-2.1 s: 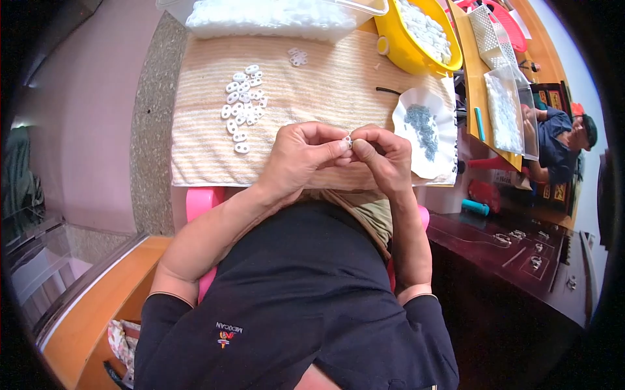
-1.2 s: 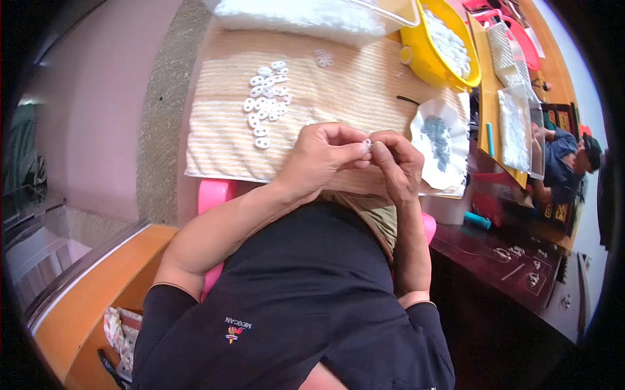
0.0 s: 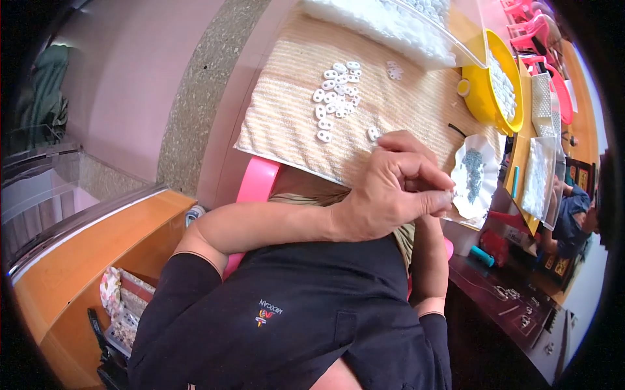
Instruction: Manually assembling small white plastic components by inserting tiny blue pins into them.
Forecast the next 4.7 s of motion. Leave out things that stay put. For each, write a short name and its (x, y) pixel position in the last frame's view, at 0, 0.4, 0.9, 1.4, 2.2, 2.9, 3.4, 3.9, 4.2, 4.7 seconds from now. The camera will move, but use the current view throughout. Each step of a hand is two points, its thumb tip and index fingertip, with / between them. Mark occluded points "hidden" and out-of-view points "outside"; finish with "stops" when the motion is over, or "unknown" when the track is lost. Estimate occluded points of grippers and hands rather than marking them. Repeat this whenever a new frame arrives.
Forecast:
small white plastic insert: (453, 193) (457, 202) (454, 195) (429, 148) (412, 141) (410, 142) (411, 146) (412, 147) stops
white oval two-hole housing: (324, 136) (321, 133) hidden hidden (425, 144) (427, 145) (422, 149) stops
left hand: (444, 200)/(449, 189) (447, 211)/(453, 200) (443, 203)/(448, 187) (422, 154)/(425, 145) (408, 142)/(409, 135) (408, 143)/(407, 139) (409, 146)/(409, 141) (411, 149)/(411, 143) stops
right hand: (391, 159)/(389, 146) (330, 146)/(333, 134) (338, 155)/(344, 141) (418, 151)/(420, 134) (421, 152)/(424, 134) (423, 150)/(421, 137) (420, 156)/(418, 142) (418, 160)/(418, 141) stops

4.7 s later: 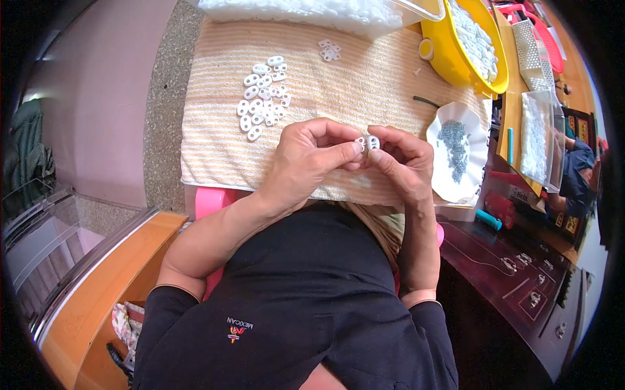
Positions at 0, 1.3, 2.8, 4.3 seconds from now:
small white plastic insert: (360, 144) (363, 149) (374, 171) (464, 107)
white oval two-hole housing: (373, 143) (370, 147) (380, 171) (465, 107)
left hand: (358, 146)/(361, 139) (358, 148)/(360, 143) (368, 170)/(367, 170) (367, 154)/(368, 156)
right hand: (373, 153)/(369, 129) (370, 158)/(366, 134) (372, 185)/(373, 156) (463, 104)/(462, 98)

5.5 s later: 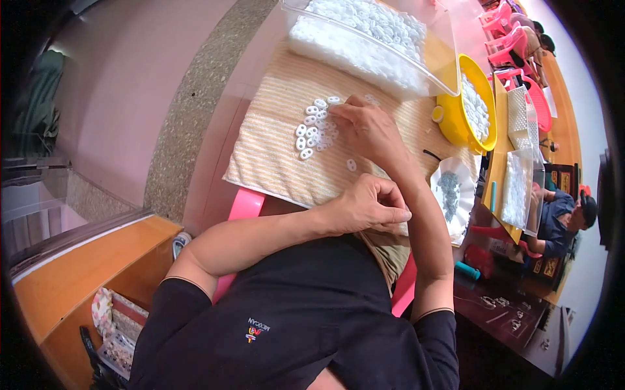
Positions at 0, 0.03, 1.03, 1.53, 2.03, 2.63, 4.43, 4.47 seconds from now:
small white plastic insert: (331, 109) (330, 109) (379, 157) (405, 186) (403, 194) stops
tiny blue pin: hidden hidden hidden hidden hidden (437, 185) (399, 196) (398, 196)
left hand: (407, 215)/(400, 214) (407, 214)/(400, 214) (389, 169)/(389, 170) (393, 186)/(395, 178) (394, 192)/(398, 187) (395, 196)/(396, 191) stops
right hand: (344, 119)/(335, 114) (343, 119)/(335, 114) (396, 172)/(392, 163) (405, 186)/(401, 179) (441, 192)/(446, 182) (440, 189)/(441, 182) (403, 200)/(403, 194) (403, 201)/(403, 195)

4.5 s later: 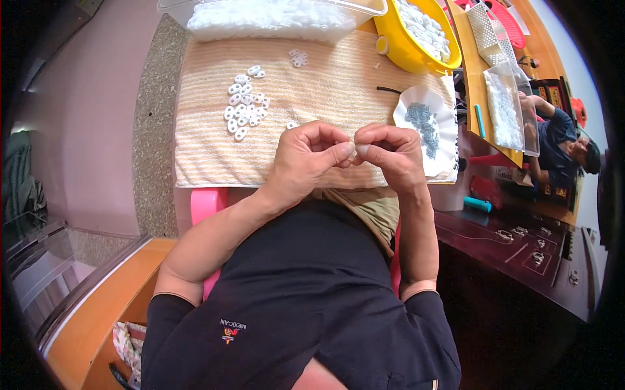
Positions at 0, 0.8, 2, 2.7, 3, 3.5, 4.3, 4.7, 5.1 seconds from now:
small white plastic insert: (353, 146) (350, 146) hidden (341, 132) (340, 132) (340, 136) (342, 139) stops
tiny blue pin: (355, 145) hidden hidden (344, 129) (344, 130) hidden hidden hidden hidden
left hand: (350, 145)/(350, 144) (346, 145)/(346, 144) (342, 136)/(339, 134) (335, 131)/(341, 126) (336, 133)/(342, 125) (336, 136)/(340, 129) (338, 139)/(341, 130) (338, 142)/(342, 133) (337, 144)/(340, 134)
right hand: (363, 150)/(360, 143) (355, 147)/(354, 136) (350, 136)/(345, 132) (353, 132)/(347, 129) (351, 134)/(345, 130) (349, 136)/(346, 133) (352, 139)/(348, 137) (349, 143)/(346, 138) (347, 143)/(344, 141)

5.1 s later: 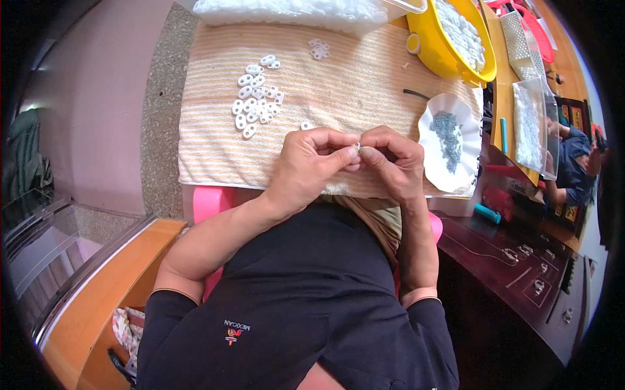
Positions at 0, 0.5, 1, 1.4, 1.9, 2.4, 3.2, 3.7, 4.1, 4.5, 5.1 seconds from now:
small white plastic insert: (357, 147) (361, 144) (363, 147) (363, 147) (355, 126) (272, 63) (293, 73) (306, 83) (330, 106) (339, 120) (339, 125)
white oval two-hole housing: (307, 126) (307, 126) (307, 126) (307, 126) (307, 126) (307, 126) (304, 134) (332, 129) (355, 126) (359, 125) (361, 127)
tiny blue pin: hidden hidden hidden hidden hidden (280, 54) (300, 66) hidden hidden hidden hidden
left hand: (354, 151)/(358, 140) (357, 147)/(363, 138) (361, 149)/(366, 139) (359, 149)/(364, 140) (347, 130)/(352, 118) (263, 74)/(263, 56) (288, 80)/(287, 65) (301, 88)/(304, 76) (323, 110)/(327, 97) (331, 121)/(337, 112) (332, 126)/(337, 118)
right hand: (365, 150)/(362, 147) (371, 148)/(366, 141) (373, 149)/(369, 144) (371, 147)/(367, 145) (382, 142)/(375, 138) (337, 132)/(335, 123) (312, 137)/(313, 133) (337, 136)/(333, 120) (355, 132)/(352, 116) (359, 134)/(357, 112) (361, 137)/(357, 117)

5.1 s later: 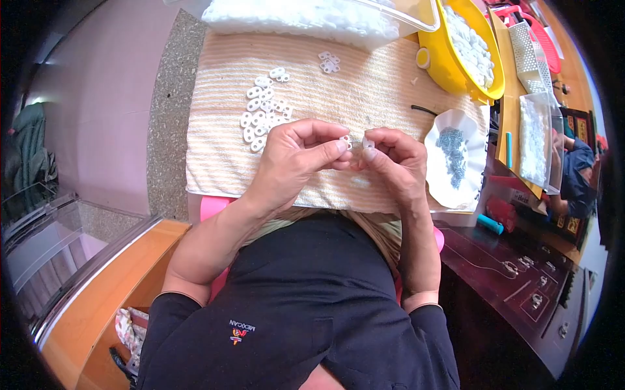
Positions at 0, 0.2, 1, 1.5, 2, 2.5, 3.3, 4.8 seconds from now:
small white plastic insert: (347, 142) (347, 142) (347, 142) (347, 145) (348, 147) (350, 149) (352, 151) (360, 156)
left hand: (340, 144)/(345, 135) (341, 142)/(346, 133) (340, 144)/(346, 133) (344, 146)/(347, 137) (346, 149)/(351, 141) (347, 150)/(352, 142) (349, 152)/(353, 144) (353, 153)/(356, 148)

